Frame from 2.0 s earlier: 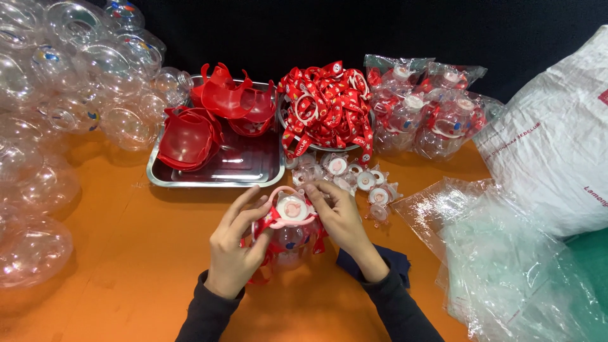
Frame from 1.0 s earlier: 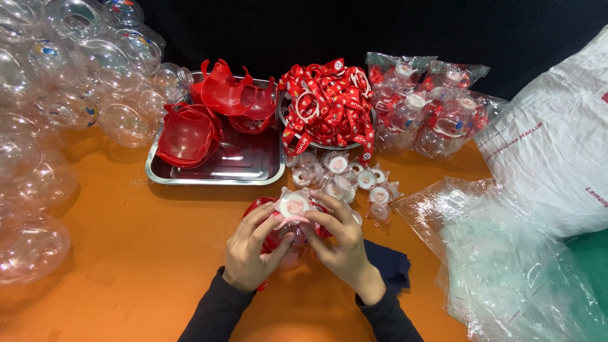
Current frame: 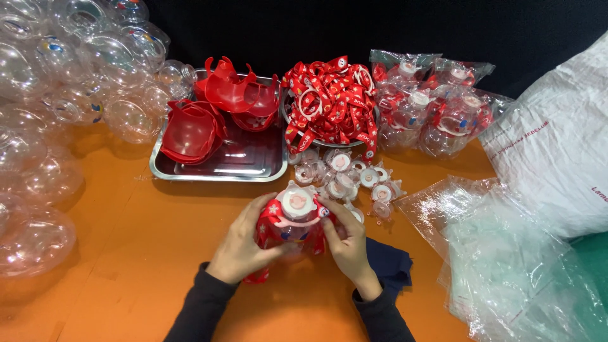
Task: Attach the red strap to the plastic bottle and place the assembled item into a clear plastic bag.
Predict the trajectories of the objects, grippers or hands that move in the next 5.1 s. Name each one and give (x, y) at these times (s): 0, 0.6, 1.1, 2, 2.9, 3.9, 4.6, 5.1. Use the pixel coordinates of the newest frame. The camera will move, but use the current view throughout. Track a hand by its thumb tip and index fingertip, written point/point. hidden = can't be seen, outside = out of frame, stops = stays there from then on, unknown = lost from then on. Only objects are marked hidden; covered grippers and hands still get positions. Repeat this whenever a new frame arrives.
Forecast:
red strap with pink ring: (277, 218) (269, 205) (274, 215) (277, 224) (277, 233) stops
left hand: (296, 247)/(277, 195) (211, 202)/(223, 181) (240, 244)/(231, 188) (265, 199)/(274, 202) (272, 206)/(271, 217) (257, 210)/(257, 225) (256, 218)/(262, 227) (287, 238)/(270, 202)
right hand: (324, 218)/(320, 199) (329, 220)/(323, 204) (320, 230)/(326, 201) (297, 241)/(317, 191) (308, 209)/(311, 210) (309, 209)/(306, 221) (309, 212)/(306, 223) (308, 210)/(314, 228)

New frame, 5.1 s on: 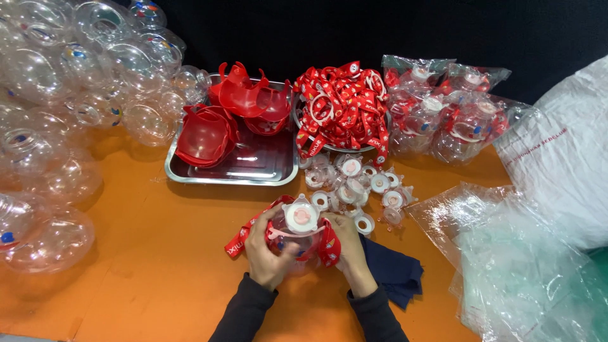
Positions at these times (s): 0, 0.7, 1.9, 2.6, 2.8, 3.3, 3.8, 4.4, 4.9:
clear plastic bottle with white cap: (297, 239) (298, 237) (298, 235) (306, 234) (310, 236) (303, 233) stops
red strap with pink ring: (288, 237) (288, 236) (290, 239) (283, 240) (282, 235) (280, 235) (279, 232) (325, 261) (242, 245)
left hand: (296, 244)/(280, 207) (317, 255)/(279, 213) (274, 244)/(276, 218) (287, 244)/(285, 219) (279, 238)/(276, 216) (272, 225)/(268, 231) (268, 220)/(270, 221) (313, 267)/(290, 192) (316, 264)/(297, 205)
right hand: (317, 215)/(323, 234) (320, 239)/(324, 217) (307, 253)/(317, 239) (323, 259)/(323, 247) (344, 247)/(347, 232) (329, 243)/(330, 222) (340, 241)/(339, 222) (337, 246)/(338, 198) (317, 255)/(318, 218)

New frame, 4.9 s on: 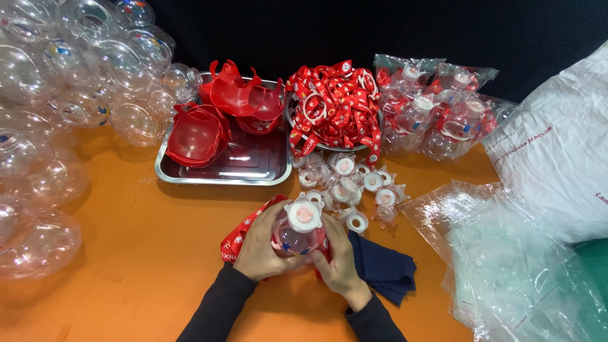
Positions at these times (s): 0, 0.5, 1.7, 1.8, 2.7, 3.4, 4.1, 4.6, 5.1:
clear plastic bottle with white cap: (299, 234) (292, 233) (289, 234) (291, 236) (283, 235) (289, 241) (293, 240) (294, 239) (287, 234)
red strap with pink ring: (237, 242) (321, 247) (322, 239) (326, 245) (323, 258) (322, 262) (325, 262) (331, 257) (325, 250)
left hand: (312, 260)/(292, 202) (309, 253)/(290, 203) (306, 252)/(283, 204) (307, 258)/(285, 207) (295, 257)/(279, 209) (304, 264)/(283, 212) (305, 267)/(283, 211) (308, 267)/(290, 210) (301, 257)/(284, 207)
right hand: (313, 251)/(312, 214) (319, 237)/(321, 245) (328, 242)/(320, 234) (332, 241)/(326, 249) (335, 244)/(339, 259) (317, 248)/(310, 232) (328, 239)/(326, 237) (337, 222)/(328, 227) (332, 241)/(325, 214)

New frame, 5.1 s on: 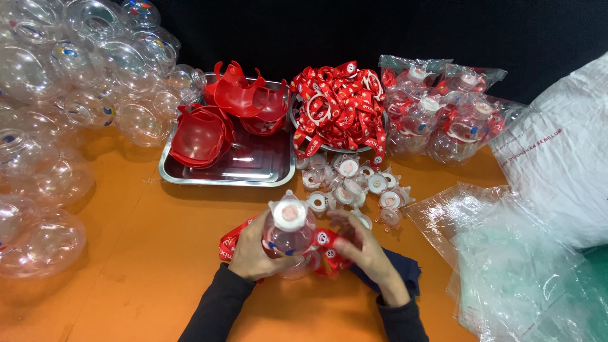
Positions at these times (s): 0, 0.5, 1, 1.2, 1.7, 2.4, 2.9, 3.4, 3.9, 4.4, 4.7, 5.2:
clear plastic bottle with white cap: (289, 235) (291, 237) (295, 238) (294, 238) (286, 235) (294, 239) (290, 249) (318, 224) (308, 241) (294, 234) (293, 234) (291, 242)
red strap with pink ring: (327, 251) (333, 240) (339, 238) (345, 237) (337, 246) (333, 266) (327, 271) (275, 232) (327, 274) (322, 261) (320, 261) (321, 255)
left hand: (303, 258)/(286, 208) (304, 259)/(294, 216) (306, 262)/(299, 214) (306, 262)/(297, 214) (297, 258)/(283, 211) (300, 275)/(284, 215) (262, 241)/(258, 246) (230, 233)/(240, 241) (303, 290)/(294, 211) (300, 261)/(290, 212) (297, 259)/(286, 212) (299, 270)/(294, 220)
right hand: (334, 242)/(328, 215) (347, 225)/(355, 242) (358, 226)/(359, 240) (369, 219)/(369, 233) (351, 229)/(360, 244) (320, 236)/(315, 243) (314, 242)/(322, 260) (345, 251)/(326, 235) (328, 233)/(316, 222) (309, 250)/(309, 217) (310, 246)/(307, 214) (304, 262)/(313, 215)

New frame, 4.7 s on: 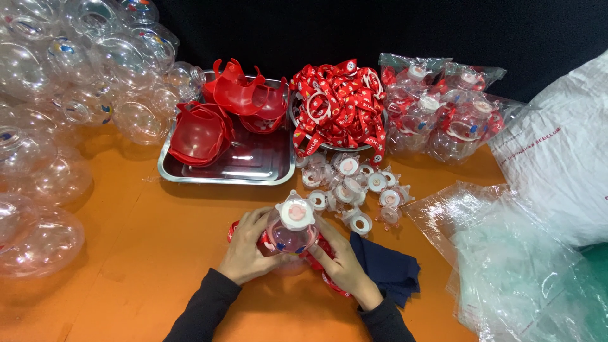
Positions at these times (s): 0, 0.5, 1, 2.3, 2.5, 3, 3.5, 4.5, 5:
red strap with pink ring: (319, 258) (321, 253) (328, 257) stops
clear plastic bag: (463, 227) (463, 227) (463, 227) (471, 230) (472, 229) (447, 166) (345, 173) (172, 145) (157, 217)
left hand: (296, 257)/(285, 210) (298, 268)/(293, 218) (301, 256)/(280, 209) (250, 192)/(284, 183) (250, 195)/(284, 190) (250, 196)/(285, 189) (317, 153)/(304, 140) (216, 150)/(216, 120) (231, 167)/(225, 176)
right hand: (310, 244)/(306, 212) (303, 260)/(312, 213) (345, 228)/(348, 211) (438, 235)/(460, 240) (435, 232)/(460, 226) (387, 224)/(389, 218) (334, 248)/(328, 244) (348, 231)/(354, 218) (294, 281)/(322, 219)

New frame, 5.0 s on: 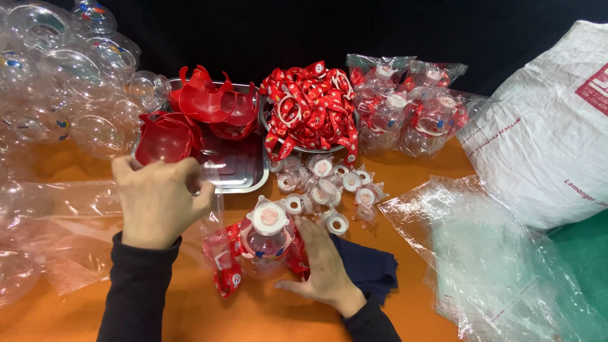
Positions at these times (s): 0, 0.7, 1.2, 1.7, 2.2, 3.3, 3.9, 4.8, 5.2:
clear plastic bottle with white cap: (266, 240) (266, 240) (266, 240) (266, 240) (290, 244) (320, 238) stops
red strap with pink ring: (297, 256) (297, 256) (297, 256) (297, 256) (245, 260) (279, 237) stops
clear plastic bag: (119, 233) (143, 257) (143, 258) (145, 254) (150, 252) (152, 267) (153, 268) (146, 257) (143, 256)
navy blue cloth: (368, 268) (353, 267) (352, 232) (372, 236) stops
left hand: (201, 175)/(195, 185) (221, 217)/(225, 206) (219, 219)/(225, 204) (224, 216)/(226, 195) (232, 210)/(230, 206) (237, 209)/(226, 226) (247, 220)/(234, 232) (210, 254)/(202, 229) (215, 257)/(203, 223)
right hand: (273, 285)/(297, 221) (361, 266)/(360, 246) (356, 226)/(361, 224) (350, 221)/(349, 204) (276, 271)/(300, 206) (223, 256)/(240, 242) (234, 243)/(245, 247) (250, 247)/(254, 257) (212, 289)/(197, 270)

